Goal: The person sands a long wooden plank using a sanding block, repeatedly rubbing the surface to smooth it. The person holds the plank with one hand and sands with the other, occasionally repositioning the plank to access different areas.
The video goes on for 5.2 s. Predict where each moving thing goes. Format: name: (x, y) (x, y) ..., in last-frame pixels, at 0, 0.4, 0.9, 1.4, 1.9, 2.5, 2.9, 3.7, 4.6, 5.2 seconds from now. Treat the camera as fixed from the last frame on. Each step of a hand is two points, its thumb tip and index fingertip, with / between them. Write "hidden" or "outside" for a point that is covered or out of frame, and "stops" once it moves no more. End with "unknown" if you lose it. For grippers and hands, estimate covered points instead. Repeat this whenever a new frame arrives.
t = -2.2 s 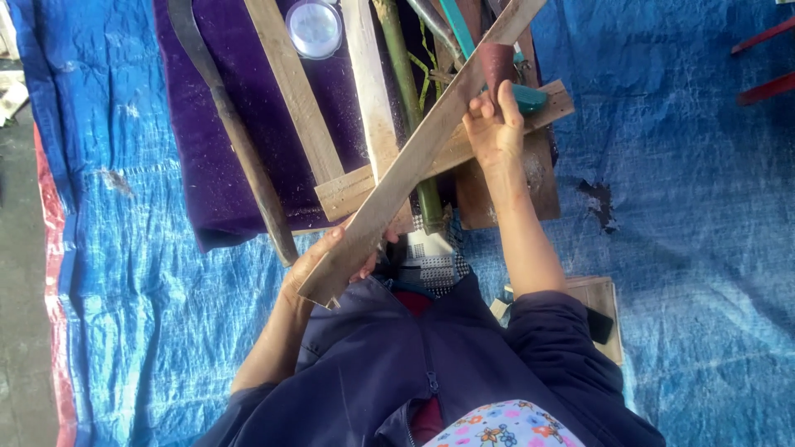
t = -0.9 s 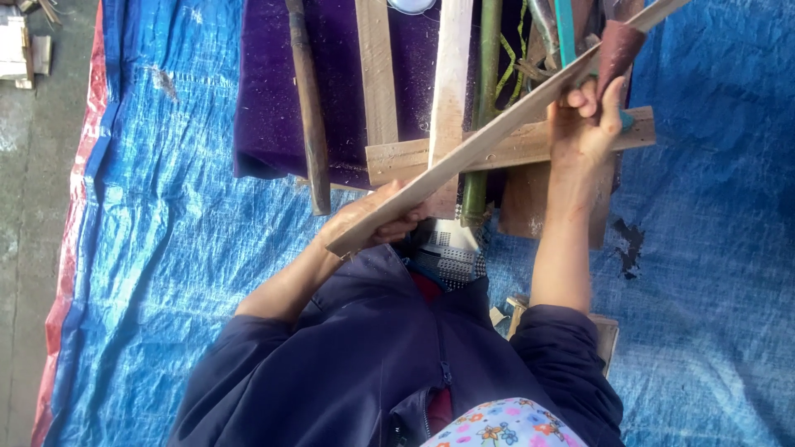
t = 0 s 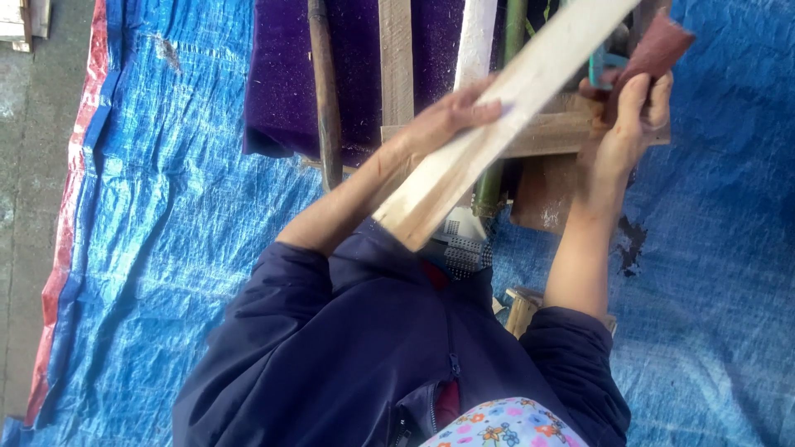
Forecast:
long pale wooden plank: (534, 84) (536, 65) (488, 54) (351, 47) (347, 47) (375, 42) stops
brown wooden plank: (395, 45) (395, 45) (395, 45) (395, 45) (395, 45) (395, 45) (395, 45) (395, 45) (395, 45) outside
folded red sandpaper: (653, 60) (587, 96) (591, 97) (573, 99) (567, 102) (565, 103) (565, 103) (601, 119) (576, 120) (573, 116)
left hand: (496, 108)/(506, 76) (502, 87)/(509, 47) (462, 95)/(456, 44) (365, 74)/(332, 32) (355, 85)/(335, 41) (421, 83)/(412, 12) (399, 52)/outside (433, 105)/(430, 72) (392, 59)/outside (372, 37)/outside
right hand: (647, 76)/(646, 47) (569, 118)/(562, 126) (580, 118)/(573, 112) (562, 115)/(563, 98) (556, 117)/(562, 97) (554, 119)/(563, 99) (553, 121)/(561, 101) (586, 136)/(576, 137) (565, 132)/(562, 123) (560, 130)/(568, 112)

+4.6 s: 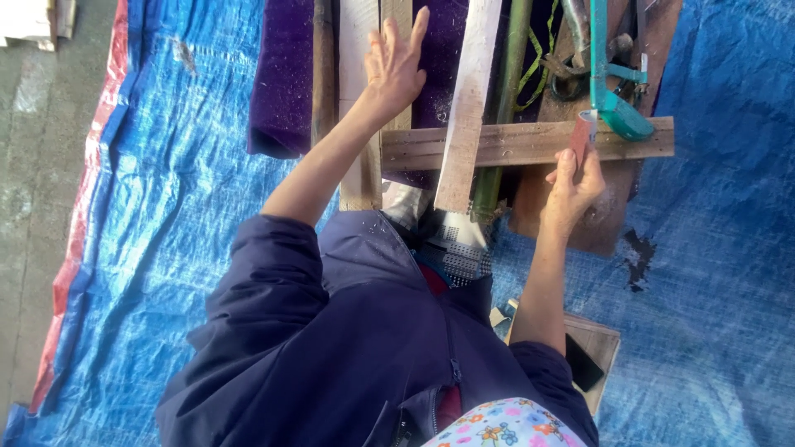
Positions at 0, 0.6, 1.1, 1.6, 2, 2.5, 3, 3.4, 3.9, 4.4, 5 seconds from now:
brown wooden plank: (396, 22) (385, 23) (373, 34) hidden (574, 122) (563, 122) (572, 128) (574, 120) (554, 119) (538, 117) (500, 128)
folded red sandpaper: (583, 138) (579, 134) (578, 139) (600, 151) (604, 147) (569, 138) (599, 113) (529, 139) (548, 123) (592, 130) (534, 112)
left hand: (403, 72)/(420, 8) (385, 51)/outside (353, 13)/(356, 7) (433, 103)/(448, 57) (474, 146)/(494, 102) (488, 187)/(510, 112) (482, 194)/(512, 125) (475, 199)/(506, 131) (474, 194)/(504, 131) (442, 149)/(490, 150) (434, 159)/(458, 162)
right hand: (571, 149)/(568, 140) (566, 147)/(574, 129) (567, 149)/(572, 133) (588, 162)/(582, 156) (592, 158)/(592, 133) (552, 164)/(560, 136) (571, 150)/(569, 134) (531, 157)/(537, 138) (534, 152)/(539, 140) (592, 142)/(587, 126) (519, 144)/(509, 123)

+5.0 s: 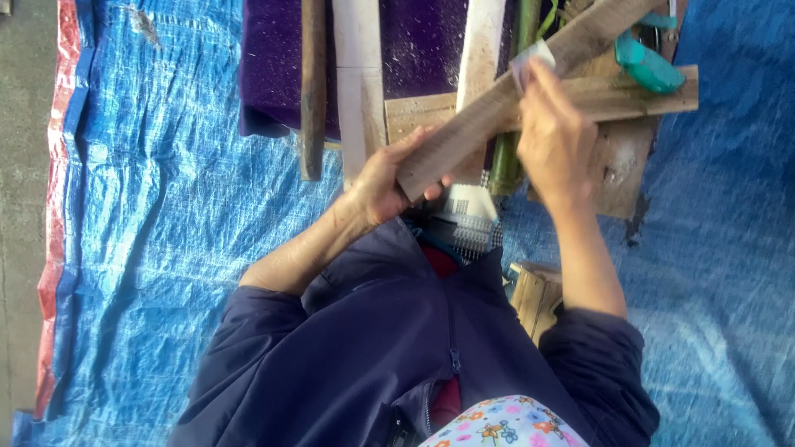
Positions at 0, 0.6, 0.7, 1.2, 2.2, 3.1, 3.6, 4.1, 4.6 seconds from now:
brown wooden plank: (530, 84) (531, 78) (532, 75) (530, 77) (528, 61) (548, 41) (550, 39) (550, 49) (546, 58)
folded red sandpaper: (533, 67) (524, 70) (458, 128) (524, 79) (439, 157) (448, 135) (491, 86) (503, 74) (441, 107)
left hand: (424, 126)/(450, 128) (418, 114)/(448, 113) (417, 113)/(450, 111) (423, 118)/(447, 114) (430, 95)/(453, 89) (433, 96)/(452, 88) (438, 87)/(456, 83) (433, 91)/(460, 89) (410, 83)/(451, 92)
right hand: (516, 105)/(506, 81) (491, 127)/(483, 116) (474, 141)/(465, 133) (504, 131)/(496, 105) (468, 166)/(461, 158) (472, 148)/(469, 138) (486, 130)/(483, 111) (507, 101)/(502, 83) (458, 132)/(459, 114)

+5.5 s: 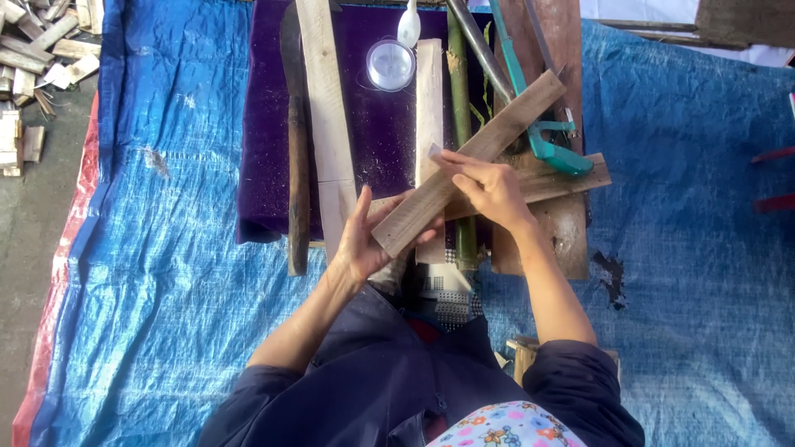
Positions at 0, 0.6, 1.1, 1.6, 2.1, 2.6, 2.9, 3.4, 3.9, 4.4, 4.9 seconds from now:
brown wooden plank: (473, 159) (477, 158) (480, 159) (494, 170) (485, 196) (449, 207) (452, 205) (444, 204) (448, 217) (456, 208) (446, 207)
folded red sandpaper: (442, 156) (449, 173) (449, 186) (584, 87) (623, 91) (517, 125) (540, 98) (529, 104) (565, 105) (567, 106) (541, 109)
left hand: (366, 183)/(417, 192) (428, 237)/(438, 190) (422, 246)/(435, 196) (413, 266)/(431, 218) (411, 274)/(432, 223) (416, 265)/(438, 229) (418, 263)/(440, 226) (411, 263)/(436, 225) (414, 269)/(443, 235) (414, 269)/(442, 231) (410, 266)/(435, 244)
right hand: (450, 178)/(437, 169) (467, 183)/(449, 170) (480, 184)/(448, 171) (593, 106)/(580, 85) (611, 109)/(612, 82) (539, 138)/(533, 121) (540, 123)/(538, 105) (534, 129)/(536, 109) (562, 136)/(560, 115) (558, 136)/(559, 122) (533, 139)/(534, 134)

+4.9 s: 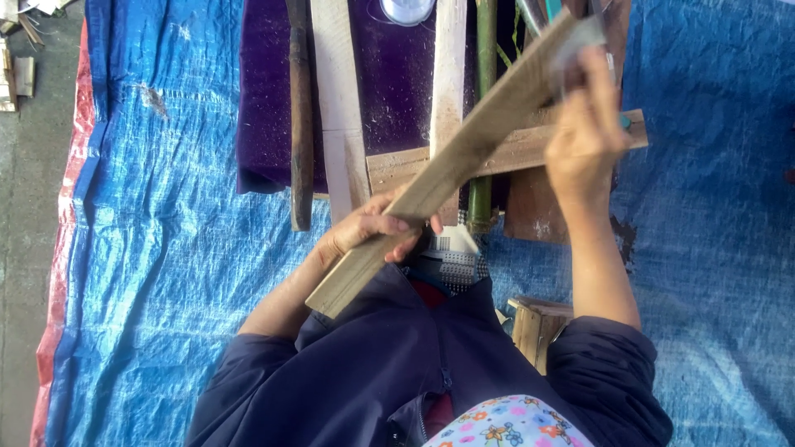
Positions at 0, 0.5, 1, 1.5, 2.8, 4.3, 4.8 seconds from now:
brown wooden plank: (453, 165) (450, 175) (458, 179) (455, 184) (456, 192) (439, 173) (446, 168)
folded red sandpaper: (576, 52) (578, 63) (557, 86) (534, 98) (568, 79) (515, 92) (538, 66)
left hand: (410, 229)/(439, 206) (406, 233)/(441, 190) (414, 242)/(442, 217) (413, 245)/(441, 195) (410, 251)/(443, 212) (397, 230)/(426, 177) (401, 228)/(425, 174)
right hand: (562, 89)/(563, 84) (583, 94)/(570, 87) (560, 103)/(562, 81) (539, 112)/(543, 91) (546, 106)/(552, 85) (531, 108)/(530, 82) (528, 104)/(525, 72)

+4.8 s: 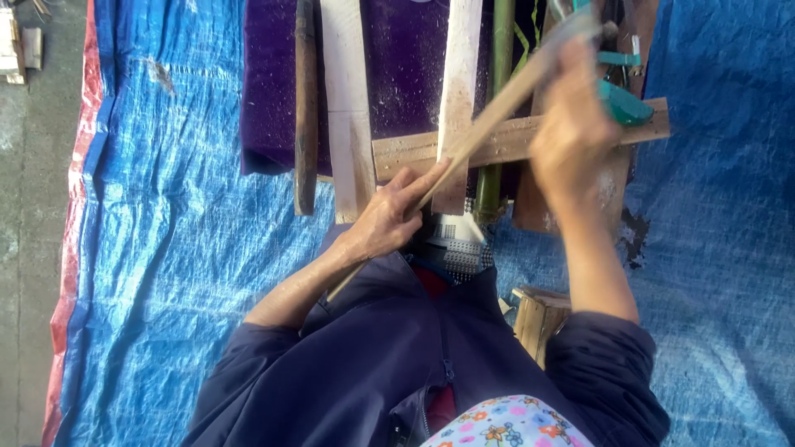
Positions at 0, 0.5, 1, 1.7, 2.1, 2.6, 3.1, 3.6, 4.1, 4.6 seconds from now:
brown wooden plank: (462, 151) (458, 149) (468, 138) (464, 144) (453, 145) (456, 136) (453, 136) (453, 137) (475, 123) (490, 95)
folded red sandpaper: (569, 42) (506, 90) (609, 33) (587, 24) (540, 56) (541, 38) (519, 66) (501, 78) (526, 84) (653, 35)
left hand: (413, 212)/(440, 157) (411, 213)/(437, 158) (418, 217)/(443, 162) (418, 220)/(448, 165) (414, 219)/(444, 174) (419, 204)/(447, 150) (417, 208)/(443, 162) (417, 208)/(443, 158) (438, 178)/(464, 151) (424, 198)/(451, 165)
right hand: (554, 84)/(555, 48) (522, 99)/(521, 83) (602, 80)/(607, 43) (565, 65)/(566, 39) (555, 72)/(552, 47) (539, 82)/(532, 49) (536, 83)/(527, 78) (515, 96)/(510, 73) (538, 98)/(529, 73) (629, 68)/(625, 36)

